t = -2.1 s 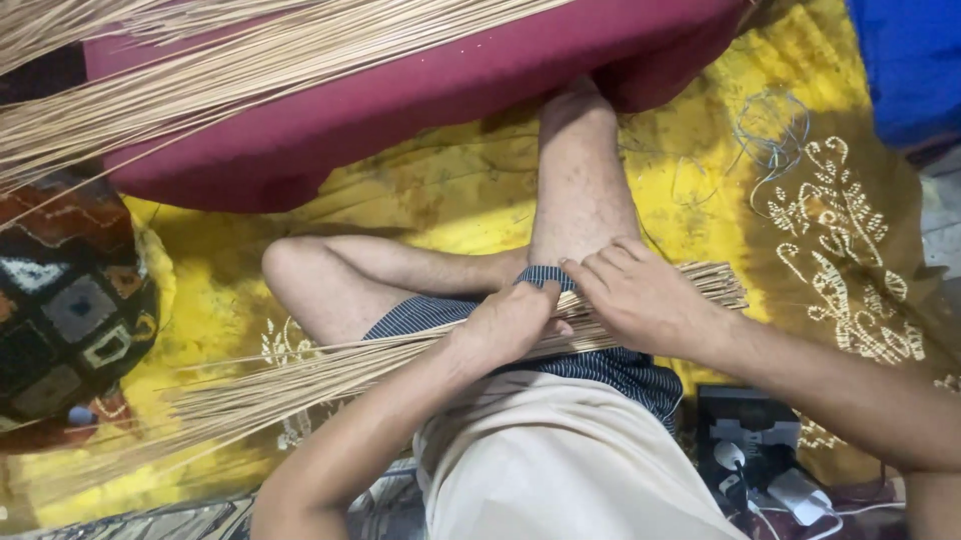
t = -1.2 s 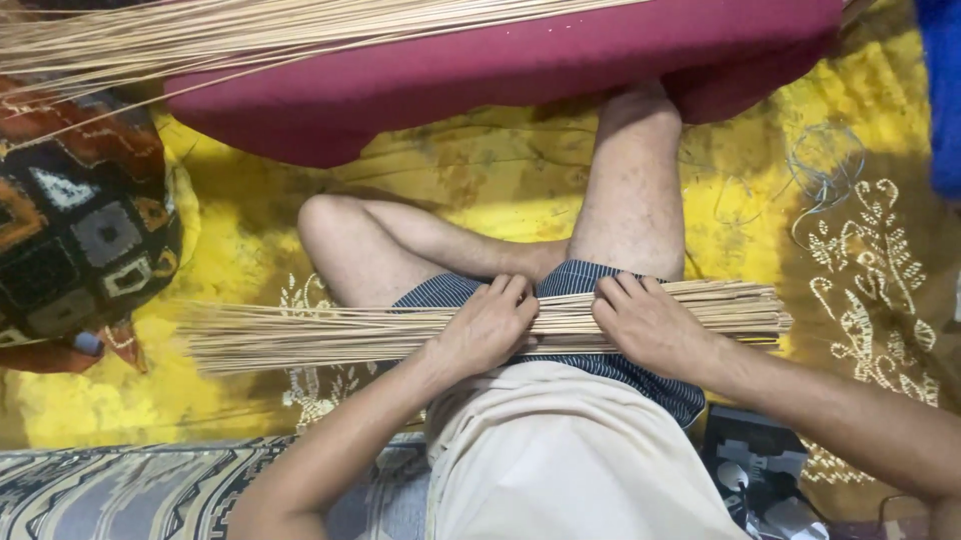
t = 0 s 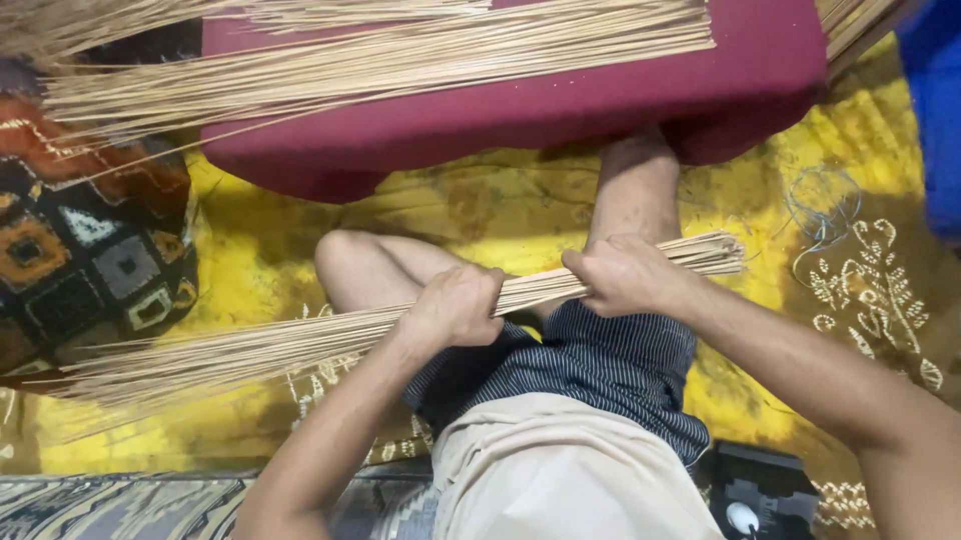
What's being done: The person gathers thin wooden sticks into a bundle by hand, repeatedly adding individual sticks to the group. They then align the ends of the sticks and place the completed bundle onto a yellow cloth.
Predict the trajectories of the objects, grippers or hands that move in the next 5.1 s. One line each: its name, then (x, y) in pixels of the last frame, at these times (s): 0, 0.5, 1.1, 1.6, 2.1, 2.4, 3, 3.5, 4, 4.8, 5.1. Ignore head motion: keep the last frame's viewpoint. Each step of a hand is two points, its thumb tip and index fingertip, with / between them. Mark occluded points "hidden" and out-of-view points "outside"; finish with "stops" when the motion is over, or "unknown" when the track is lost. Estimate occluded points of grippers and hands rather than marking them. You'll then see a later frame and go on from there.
bundle of thin wooden sticks: (402, 324) (386, 305) (382, 300) (367, 306) (361, 310) (366, 308) (364, 310) (343, 308) (356, 312) (351, 321) (350, 320)
left hand: (495, 320)/(490, 297) (485, 299)/(477, 279) (479, 281)/(475, 265) (499, 267)/(493, 253) (503, 277)/(499, 261) (514, 286)/(511, 272) (505, 278)/(503, 264) (459, 266)/(457, 249) (471, 284)/(476, 276) (491, 272)/(490, 257) (492, 272)/(488, 254)
right hand: (591, 296)/(586, 274) (541, 284)/(546, 221) (620, 154)/(549, 182) (591, 187)/(557, 194) (631, 308)/(637, 300) (682, 350)/(671, 342) (660, 315)/(658, 311) (564, 193)/(555, 178) (600, 163)/(537, 187) (591, 228)/(590, 212) (595, 233)/(594, 213)

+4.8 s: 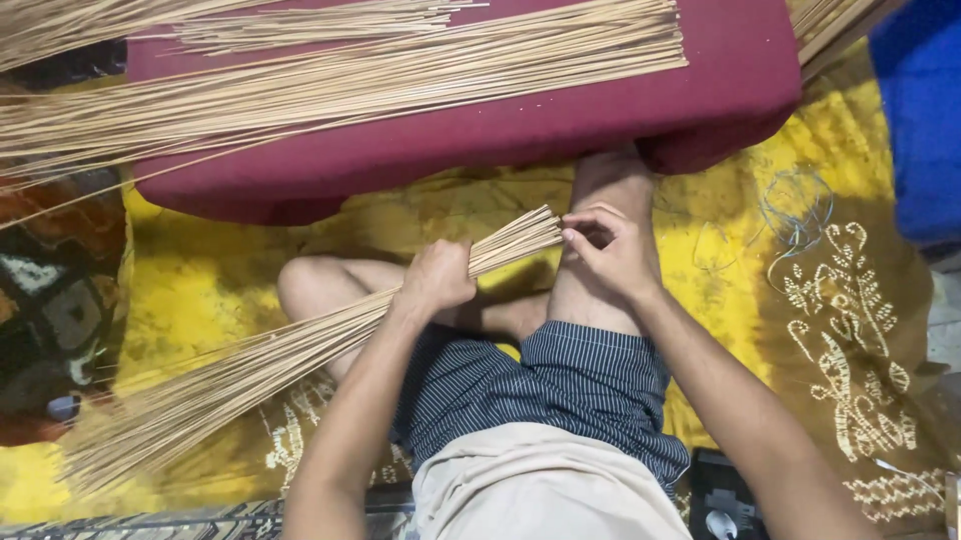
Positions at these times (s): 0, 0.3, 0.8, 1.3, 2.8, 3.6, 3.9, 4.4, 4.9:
bundle of thin wooden sticks: (318, 339) (317, 338) (316, 340) (315, 343) (311, 346) (335, 338) (349, 334) (345, 334) (322, 348)
left hand: (465, 279)/(465, 263) (467, 279)/(463, 260) (470, 278)/(464, 260) (468, 280)/(464, 262) (466, 289)/(466, 268) (471, 301)/(468, 284) (476, 312)/(476, 298) (474, 309)/(472, 293) (467, 309)/(464, 296)
right hand: (566, 233)/(564, 217) (570, 239)/(568, 218) (561, 246)/(563, 245) (558, 248)/(560, 244) (557, 246)/(552, 245) (648, 174)/(592, 180) (620, 159)/(556, 180) (576, 173)/(534, 192) (641, 159)/(569, 167)

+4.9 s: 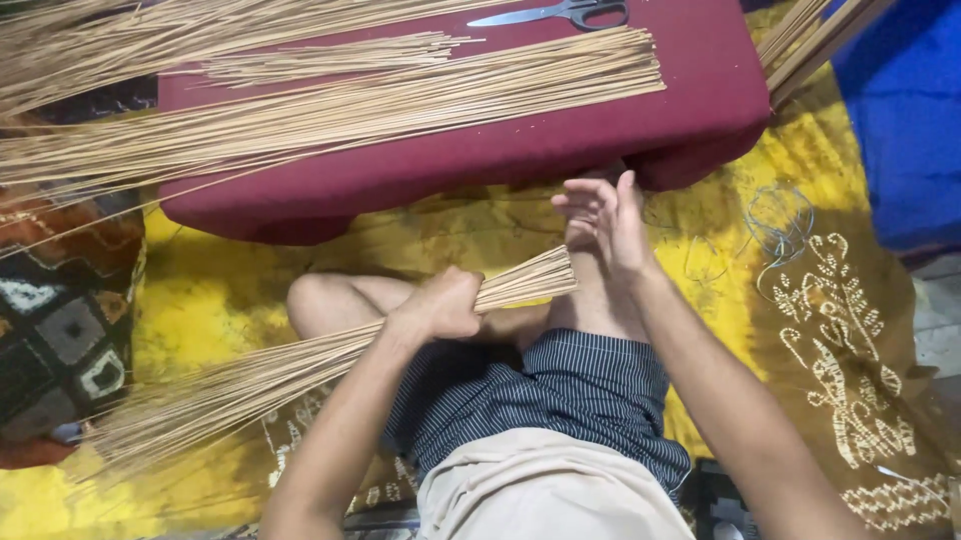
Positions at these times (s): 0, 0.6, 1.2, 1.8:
bundle of thin wooden sticks: (333, 354) (296, 345) (335, 369) (290, 385)
left hand: (472, 316)/(470, 305) (489, 306)/(478, 283) (542, 299)/(529, 273) (499, 325)/(500, 303)
right hand: (635, 173)/(568, 182) (556, 284)/(545, 262) (619, 265)/(604, 248) (558, 255)/(568, 254)

